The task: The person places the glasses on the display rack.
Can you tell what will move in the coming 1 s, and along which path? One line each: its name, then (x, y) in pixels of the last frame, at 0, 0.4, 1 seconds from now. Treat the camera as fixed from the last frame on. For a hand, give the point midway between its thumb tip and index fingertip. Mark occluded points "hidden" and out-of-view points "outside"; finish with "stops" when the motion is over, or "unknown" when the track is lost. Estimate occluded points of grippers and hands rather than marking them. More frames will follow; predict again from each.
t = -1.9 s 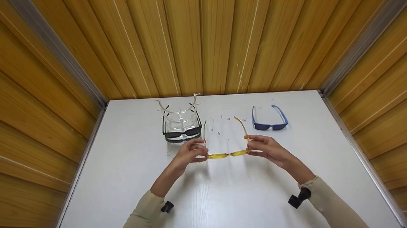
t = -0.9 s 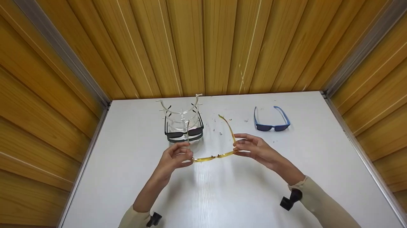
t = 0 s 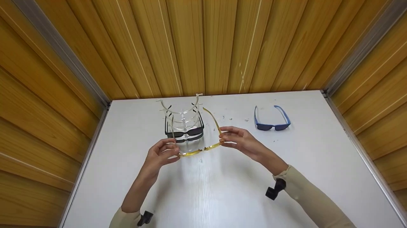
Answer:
yellow glasses: (202, 149) (192, 139) (185, 125)
left hand: (181, 147) (172, 135) (166, 120)
right hand: (225, 136) (217, 130) (210, 119)

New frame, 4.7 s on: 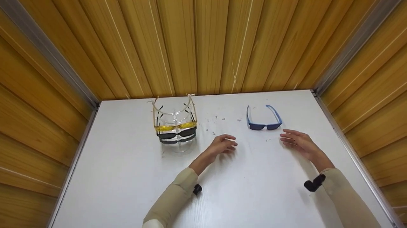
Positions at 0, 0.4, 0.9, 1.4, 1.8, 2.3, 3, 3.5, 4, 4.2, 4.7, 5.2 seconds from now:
blue-framed sunglasses: (265, 126) (265, 126) (265, 126) (264, 127) (259, 129) (242, 135) (232, 160) (232, 161) (232, 161) (232, 161) (230, 162) (234, 157)
left hand: (238, 143) (249, 133) (254, 126) (254, 128) (249, 129) (230, 136) (215, 162) (209, 155) (214, 150) (214, 150) (214, 151) (215, 146)
right hand: (287, 134) (291, 126) (287, 124) (285, 126) (280, 128) (264, 131) (256, 149) (255, 147) (249, 147) (249, 147) (249, 149) (252, 143)

